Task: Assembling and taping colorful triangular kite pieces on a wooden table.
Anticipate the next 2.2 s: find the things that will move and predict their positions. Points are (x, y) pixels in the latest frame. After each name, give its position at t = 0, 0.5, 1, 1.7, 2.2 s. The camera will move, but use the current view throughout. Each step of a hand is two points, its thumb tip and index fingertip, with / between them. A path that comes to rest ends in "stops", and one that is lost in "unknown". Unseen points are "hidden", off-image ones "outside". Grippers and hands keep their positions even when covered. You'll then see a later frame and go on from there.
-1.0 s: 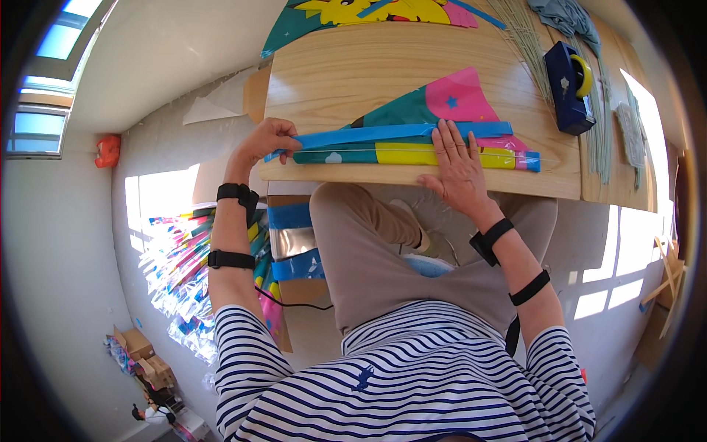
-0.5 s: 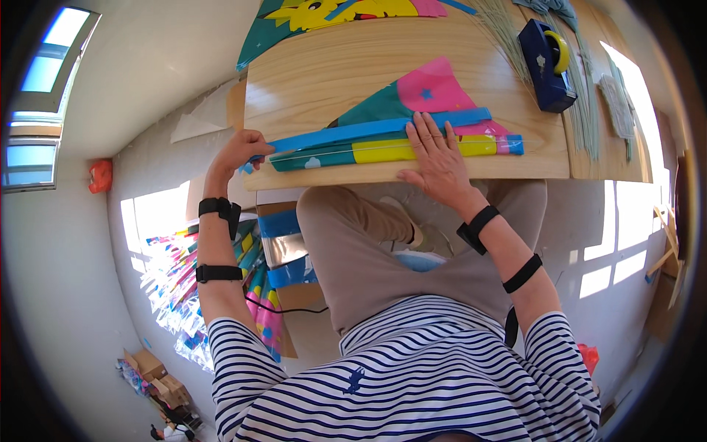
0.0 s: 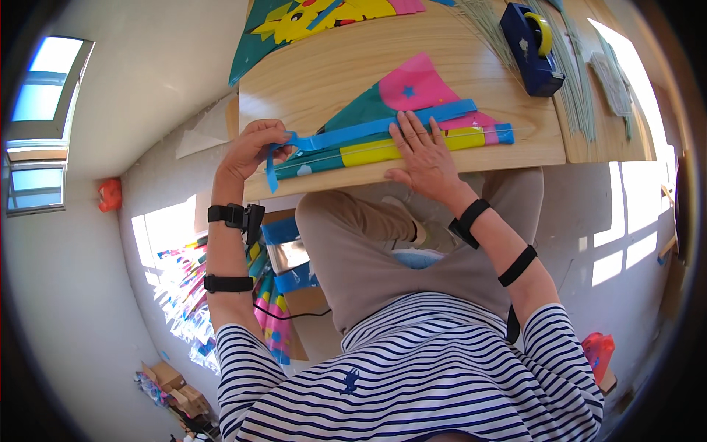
blue ribbon kite tail: (365, 130) (397, 120) (402, 118) (413, 115) (412, 115)
left hand: (288, 134)/(284, 142) (387, 113)/(381, 117) (392, 112)/(389, 115) (388, 99)/(393, 116) (384, 98)/(393, 116)

